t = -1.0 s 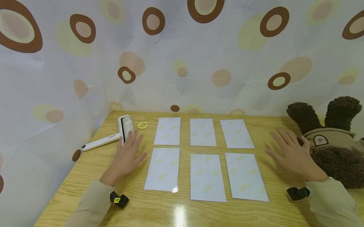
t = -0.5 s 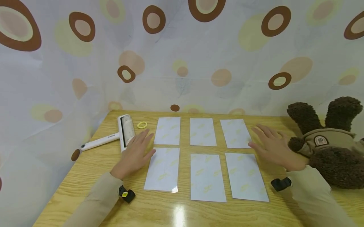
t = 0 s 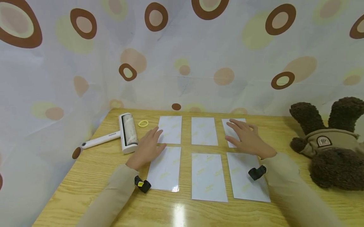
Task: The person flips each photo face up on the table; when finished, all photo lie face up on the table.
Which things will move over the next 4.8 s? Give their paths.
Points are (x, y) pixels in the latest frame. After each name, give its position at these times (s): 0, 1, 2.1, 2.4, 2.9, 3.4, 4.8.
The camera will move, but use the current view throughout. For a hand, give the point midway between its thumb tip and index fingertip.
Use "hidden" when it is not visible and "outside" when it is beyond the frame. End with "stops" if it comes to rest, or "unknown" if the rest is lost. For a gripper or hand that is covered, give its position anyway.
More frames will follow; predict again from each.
left hand: (169, 136) (172, 134) (166, 130) (166, 129) (167, 128) (170, 122) (174, 124)
right hand: (228, 130) (183, 125) (174, 121) (175, 121) (169, 121) (169, 121) (175, 112)

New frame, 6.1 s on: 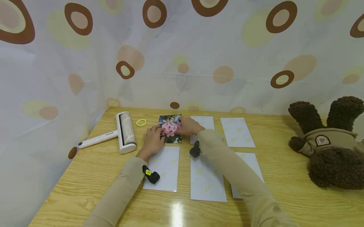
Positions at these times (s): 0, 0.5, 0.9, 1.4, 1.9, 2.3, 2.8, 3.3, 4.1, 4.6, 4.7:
left hand: (169, 132) (170, 132) (171, 131) (188, 130) (199, 133) (201, 136) (200, 131) (199, 132) (210, 122) (206, 118) (207, 119)
right hand: (180, 124) (180, 125) (182, 123) (198, 120) (207, 122) (208, 122) (210, 122) (208, 121) (205, 118) (206, 110) (206, 110)

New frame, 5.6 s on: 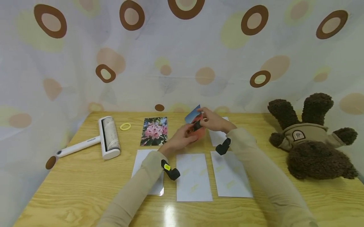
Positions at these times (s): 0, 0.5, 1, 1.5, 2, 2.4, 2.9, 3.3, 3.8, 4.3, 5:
red desert vehicle photo: (196, 124) (196, 127) (192, 130) (189, 130) stops
sunset reeds photo: (219, 134) (219, 134) (219, 134) (219, 134) (219, 134) (219, 134) (219, 134) (226, 130) (226, 129) (227, 123) (226, 116)
left hand: (202, 129) (200, 134) (194, 135) (190, 136) (191, 134) (205, 133) (218, 135) (219, 138) (221, 139) (216, 132) (221, 120)
right hand: (202, 116) (203, 120) (200, 123) (197, 125) (199, 128) (212, 124) (226, 124) (226, 122) (228, 121) (231, 117) (231, 112)

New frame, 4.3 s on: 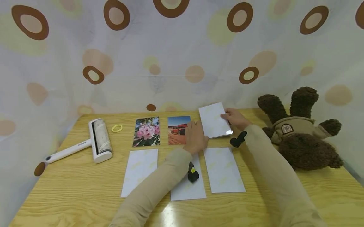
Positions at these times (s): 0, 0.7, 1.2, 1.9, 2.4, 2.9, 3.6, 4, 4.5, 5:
sunset reeds photo: (215, 120) (214, 114) (212, 119) (211, 122) (212, 125) (211, 129) stops
left hand: (208, 130) (212, 118) (221, 121) (224, 131) (216, 135) (214, 136) (212, 136) (204, 137) (176, 149) (143, 160)
right hand: (222, 114) (222, 109) (219, 110) (219, 115) (219, 120) (219, 124) (219, 123) (213, 127) (184, 142) (158, 153)

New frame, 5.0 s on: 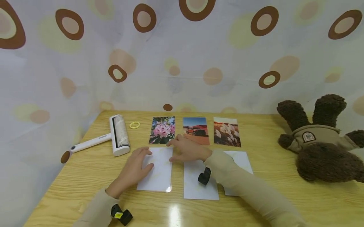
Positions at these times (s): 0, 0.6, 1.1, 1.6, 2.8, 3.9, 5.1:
autumn maple leaves photo: (156, 169) (156, 170) (157, 171) (153, 169) (152, 160) (157, 168) (157, 168)
left hand: (158, 157) (148, 162) (149, 160) (151, 154) (156, 156) (163, 164) (164, 166)
right hand: (173, 151) (168, 157) (169, 156) (161, 155) (154, 153) (167, 162) (169, 164)

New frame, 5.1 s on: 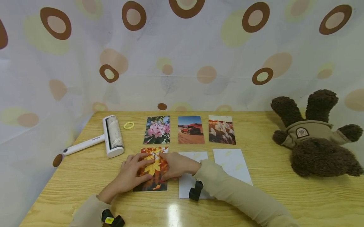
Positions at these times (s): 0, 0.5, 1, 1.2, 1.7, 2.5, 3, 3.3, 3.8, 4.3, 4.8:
left hand: (159, 166) (158, 159) (182, 164) (190, 168) (186, 165) (192, 153) (197, 160) (198, 162) (200, 166) (197, 168) (194, 170)
right hand: (164, 164) (174, 160) (197, 151) (199, 155) (201, 157) (198, 148) (196, 144) (199, 145) (202, 147) (204, 154) (203, 158)

